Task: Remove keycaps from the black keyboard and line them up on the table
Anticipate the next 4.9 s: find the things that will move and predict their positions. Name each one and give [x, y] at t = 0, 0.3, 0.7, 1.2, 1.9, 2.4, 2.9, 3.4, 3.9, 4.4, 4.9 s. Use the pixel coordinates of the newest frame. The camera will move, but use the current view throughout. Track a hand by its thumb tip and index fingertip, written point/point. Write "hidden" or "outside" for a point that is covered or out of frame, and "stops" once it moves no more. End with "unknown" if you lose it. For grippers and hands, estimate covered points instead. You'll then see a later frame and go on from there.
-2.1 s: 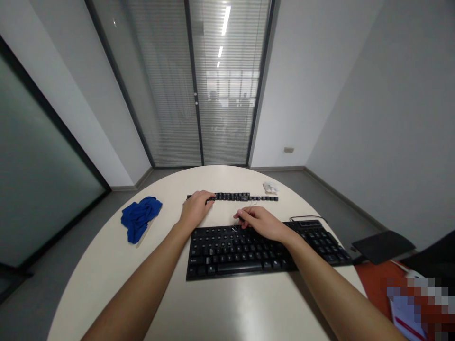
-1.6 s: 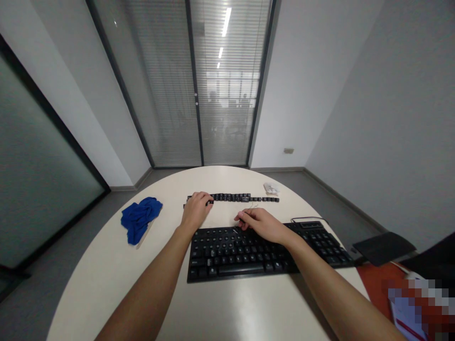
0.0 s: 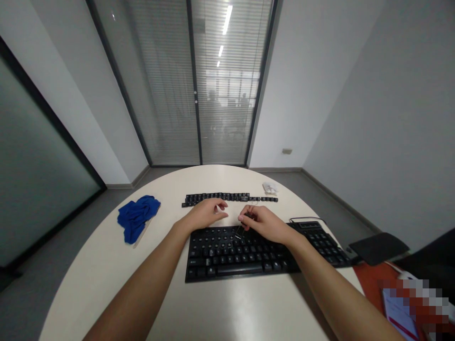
wire keycap puller: [245, 219] [245, 220] [236, 227] [239, 224] [239, 225] [242, 221] [243, 218] [244, 209] stops
black keycap: hidden hidden hidden hidden hidden [232, 240] [233, 236] [232, 222] [233, 222] [232, 224] [222, 209]
left hand: [225, 215]/[226, 208] [231, 239]/[233, 229] [227, 238]/[228, 229] [225, 246]/[231, 233] [231, 250]/[232, 237] [231, 248]/[234, 239] [231, 241]/[234, 230] [231, 226]/[235, 221] [232, 227]/[235, 223] [235, 231]/[240, 226] [222, 212]/[223, 208]
right hand: [238, 217]/[241, 224] [236, 225]/[238, 230] [229, 236]/[231, 238] [233, 224]/[231, 231] [236, 219]/[236, 229] [235, 225]/[235, 231] [236, 225]/[235, 231] [237, 214]/[237, 219] [238, 212]/[235, 211] [237, 213]/[237, 214] [240, 208]/[239, 217]

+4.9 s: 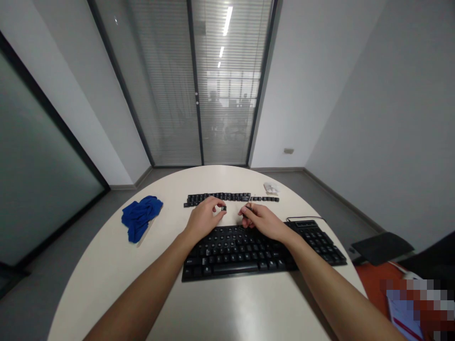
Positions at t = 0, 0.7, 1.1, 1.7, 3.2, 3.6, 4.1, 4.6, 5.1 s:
wire keycap puller: [247, 209] [245, 210] [246, 210] [246, 211] [245, 216] [241, 222] [239, 221] [239, 221] [241, 218]
black keycap: [223, 208] [217, 203] stops
left hand: [223, 212]/[225, 208] [216, 205]/[219, 201] [218, 203]/[219, 200] [217, 205]/[218, 201] [232, 225]/[231, 217] [228, 229]/[230, 228] [217, 227]/[227, 227] [233, 244]/[234, 240] [233, 243]/[233, 238]
right hand: [241, 208]/[240, 216] [240, 211]/[239, 219] [240, 210]/[239, 219] [240, 211]/[241, 221] [238, 216]/[239, 230] [235, 226]/[237, 239] [233, 227]/[230, 232] [233, 224]/[232, 232] [234, 220]/[232, 227]

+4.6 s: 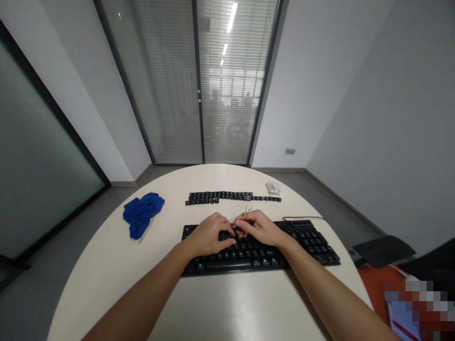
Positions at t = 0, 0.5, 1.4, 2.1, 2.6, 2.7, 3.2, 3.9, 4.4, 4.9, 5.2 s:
wire keycap puller: [242, 220] [243, 217] [244, 216] [244, 212] stops
black keycap: hidden hidden hidden [235, 227] [233, 226] [233, 226] [234, 225] [236, 226] [220, 214] [226, 202] [227, 199]
left hand: [235, 243]/[235, 239] [235, 242]/[235, 237] [235, 238]/[232, 236] [232, 231]/[232, 227] [232, 230]/[233, 226] [231, 230]/[232, 227] [231, 228]/[234, 225] [235, 230]/[238, 228] [219, 218]/[224, 213] [223, 205]/[227, 203] [225, 201]/[228, 198]
right hand: [235, 223]/[234, 231] [236, 219]/[234, 225] [239, 212]/[232, 227] [242, 208]/[234, 218] [238, 212]/[233, 221] [238, 211]/[233, 220] stops

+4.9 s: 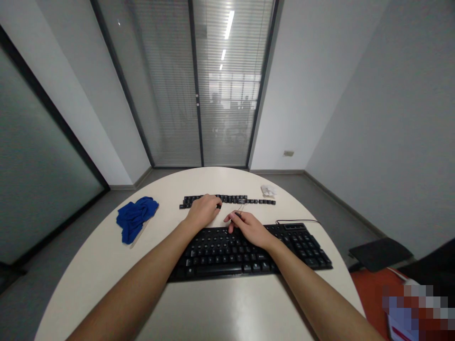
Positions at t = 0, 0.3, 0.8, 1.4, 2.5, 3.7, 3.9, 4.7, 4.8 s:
left hand: [217, 209]/[221, 206] [219, 204]/[222, 202] [217, 206]/[219, 204] [218, 204]/[218, 204] [223, 230]/[223, 228] [222, 242]/[227, 235] [224, 242]/[228, 238] stops
right hand: [230, 213]/[224, 222] [230, 213]/[224, 221] [230, 213]/[224, 221] [230, 213]/[224, 222] [230, 222]/[231, 231] [226, 230]/[226, 234] [226, 228]/[228, 234] [229, 223]/[228, 230] [228, 224]/[228, 229]

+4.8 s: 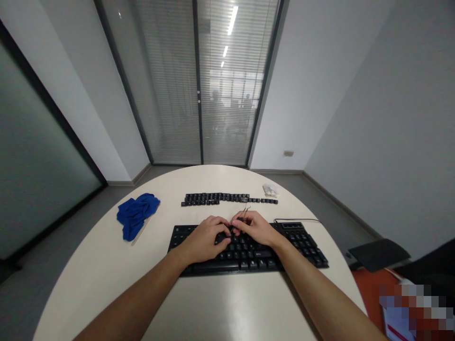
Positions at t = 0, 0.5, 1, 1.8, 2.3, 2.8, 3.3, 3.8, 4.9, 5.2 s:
black keycap: hidden hidden [230, 232] [224, 218] [221, 201] [225, 200] [223, 202] stops
left hand: [228, 240]/[231, 238] [230, 244]/[230, 238] [230, 242]/[230, 233] [222, 222]/[224, 220] [222, 203]/[223, 201] [225, 204]/[226, 201] [223, 204]/[224, 202] [222, 204]/[223, 201] [223, 225]/[218, 227] [220, 223]/[218, 226]
right hand: [232, 222]/[231, 227] [230, 222]/[231, 232] [234, 216]/[229, 224] [235, 213]/[231, 219] [234, 213]/[231, 221] [234, 213]/[231, 221] [234, 213]/[231, 221] [234, 213]/[230, 220] [233, 230]/[237, 239] [232, 232]/[231, 238]

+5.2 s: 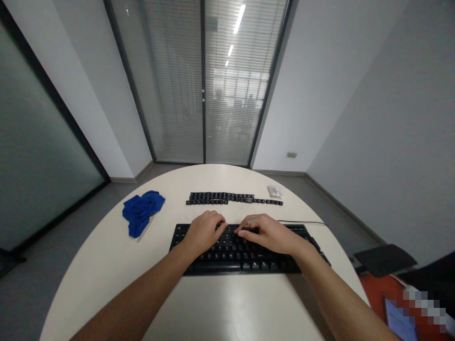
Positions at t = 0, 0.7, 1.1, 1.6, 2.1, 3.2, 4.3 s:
wire keycap puller: [247, 226] [248, 222] [249, 221] [250, 218] [249, 217] stops
black keycap: hidden hidden [238, 237] [237, 235] [237, 236] [238, 236] [228, 210]
left hand: [225, 223]/[224, 226] [234, 241]/[235, 240] [236, 242]/[238, 239] [234, 239]/[236, 233] [235, 240]/[240, 236] [241, 243]/[241, 240] [229, 214]/[234, 210]
right hand: [240, 232]/[237, 239] [242, 229]/[240, 238] [244, 226]/[240, 236] [243, 221]/[234, 227] [244, 218]/[235, 227] [242, 215]/[239, 225] [241, 215]/[237, 225]

